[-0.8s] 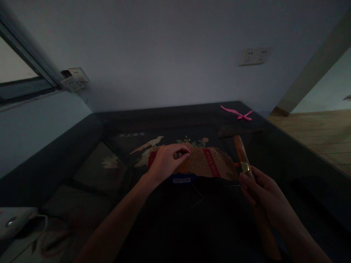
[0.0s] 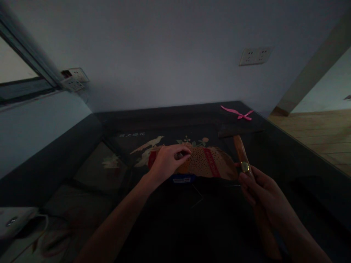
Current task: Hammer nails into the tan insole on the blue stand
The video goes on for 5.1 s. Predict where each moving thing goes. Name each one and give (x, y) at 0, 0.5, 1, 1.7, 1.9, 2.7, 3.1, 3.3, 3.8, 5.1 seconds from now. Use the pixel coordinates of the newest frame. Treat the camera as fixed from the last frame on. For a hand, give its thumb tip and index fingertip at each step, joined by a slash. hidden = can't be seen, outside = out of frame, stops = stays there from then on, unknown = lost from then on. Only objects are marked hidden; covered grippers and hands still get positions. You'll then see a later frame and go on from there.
wooden-handled hammer: (246, 169) (248, 167) (249, 163) (235, 159) (231, 166) (232, 161) (229, 165) (231, 159) (226, 167) (219, 161)
right hand: (237, 172)/(233, 167) (239, 171)/(235, 164) (241, 176)/(239, 175) (234, 174)/(231, 176) (232, 176)/(228, 174) (231, 174)/(225, 173) (229, 174)/(224, 174) (230, 173)/(221, 168) (229, 176)/(221, 174) (216, 169)/(211, 165)

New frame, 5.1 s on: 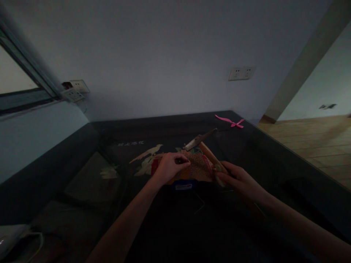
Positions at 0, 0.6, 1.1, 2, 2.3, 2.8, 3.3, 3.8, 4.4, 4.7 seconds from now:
wooden-handled hammer: (218, 166) (219, 165) (221, 164) (228, 160) (234, 158) (227, 167) (228, 164) (227, 168) (227, 165) (228, 167)
right hand: (216, 173)/(210, 171) (217, 172)/(211, 168) (218, 171)/(212, 167) (226, 168)/(222, 168) (235, 169)/(230, 170) (228, 173)/(226, 175) (229, 173)/(223, 172) (229, 176)/(221, 172) (228, 174)/(220, 172) (229, 177)/(223, 177)

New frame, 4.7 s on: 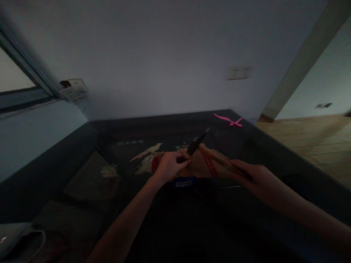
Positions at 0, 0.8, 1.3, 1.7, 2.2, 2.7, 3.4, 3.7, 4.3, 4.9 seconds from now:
wooden-handled hammer: (227, 164) (249, 174) (248, 174) (248, 175) (248, 175) (247, 174) (246, 174) (245, 174) (244, 174) (236, 165)
small metal nail: (199, 206) (199, 206) hidden hidden hidden (197, 155) (192, 159) stops
left hand: (188, 162)/(189, 162) (185, 156)/(186, 154) (206, 202)/(207, 200) (197, 202)/(198, 201) (196, 212)/(201, 210) (197, 156)/(198, 156) (191, 158)/(192, 158) stops
right hand: (228, 172)/(222, 173) (243, 178)/(240, 177) (244, 178)/(237, 173) (244, 178)/(237, 174) (243, 178)/(237, 173) (242, 177)/(236, 173) (241, 177)/(235, 173) (240, 177)/(236, 175) (239, 177)/(234, 173) (240, 174)/(234, 172)

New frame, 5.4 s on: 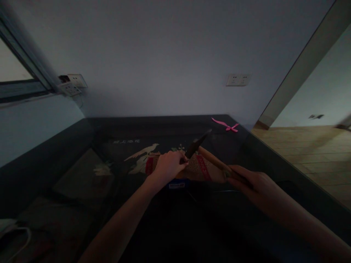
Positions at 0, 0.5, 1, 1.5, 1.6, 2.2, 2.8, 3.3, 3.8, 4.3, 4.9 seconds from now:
wooden-handled hammer: (225, 169) (223, 172) (226, 170) (241, 172) (244, 174) (247, 175) (246, 175) (245, 175) (244, 175) (244, 175) (242, 169)
small metal nail: (191, 196) (191, 196) (191, 196) (191, 196) (191, 196) hidden hidden (193, 156) (192, 158) (192, 158) (189, 160)
left hand: (186, 163)/(185, 162) (185, 163)/(185, 162) (184, 163)/(184, 161) (184, 164)/(185, 157) (183, 163)/(185, 156) (194, 201)/(197, 202) (197, 206)/(199, 207) (190, 153)/(194, 153) (187, 159)/(192, 158) (187, 159)/(192, 158) (188, 161)/(191, 152)
right hand: (228, 178)/(222, 179) (228, 180)/(224, 182) (226, 179)/(222, 181) (237, 180)/(230, 175) (238, 180)/(232, 175) (242, 178)/(237, 174) (241, 179)/(236, 174) (241, 178)/(236, 174) stops

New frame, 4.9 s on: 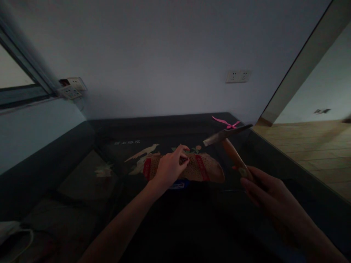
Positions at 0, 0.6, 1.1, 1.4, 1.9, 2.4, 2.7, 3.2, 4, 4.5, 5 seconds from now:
wooden-handled hammer: (242, 169) (225, 167) (229, 165) (226, 167) (227, 164) (223, 169) (223, 168) (225, 166) (227, 166) (222, 171) (225, 167)
left hand: (187, 161)/(190, 152) (188, 162)/(189, 154) (188, 163)/(189, 162) stops
right hand: (239, 179)/(234, 175) (229, 176)/(223, 177) (229, 176)/(224, 177) (229, 177)/(225, 178) (230, 175)/(226, 178) (229, 176)/(223, 177) (229, 176)/(225, 179) (228, 175)/(223, 178) (229, 176)/(225, 178) (226, 178)/(222, 181) (228, 176)/(224, 179)

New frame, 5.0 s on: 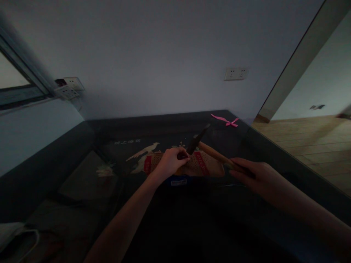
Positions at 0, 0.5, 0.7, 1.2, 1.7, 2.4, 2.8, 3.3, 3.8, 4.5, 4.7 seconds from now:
wooden-handled hammer: (227, 161) (227, 157) (223, 163) (228, 158) (222, 163) (246, 164) (244, 162) (235, 167) stops
left hand: (188, 159)/(189, 159) (188, 160)/(188, 160) (188, 160)/(189, 159) (188, 160)/(188, 159) (187, 160)/(189, 159) (189, 160)/(190, 154) (166, 143)/(170, 142) (181, 158)/(181, 158) (179, 156)/(179, 157) (169, 162)/(168, 161) (169, 161)/(169, 160)
right hand: (230, 170)/(226, 173) (228, 167)/(222, 168) (228, 169)/(223, 171) (228, 168)/(224, 171) (226, 171)/(222, 174) (242, 171)/(236, 165) (244, 172)/(240, 167) (237, 175)/(233, 170) stops

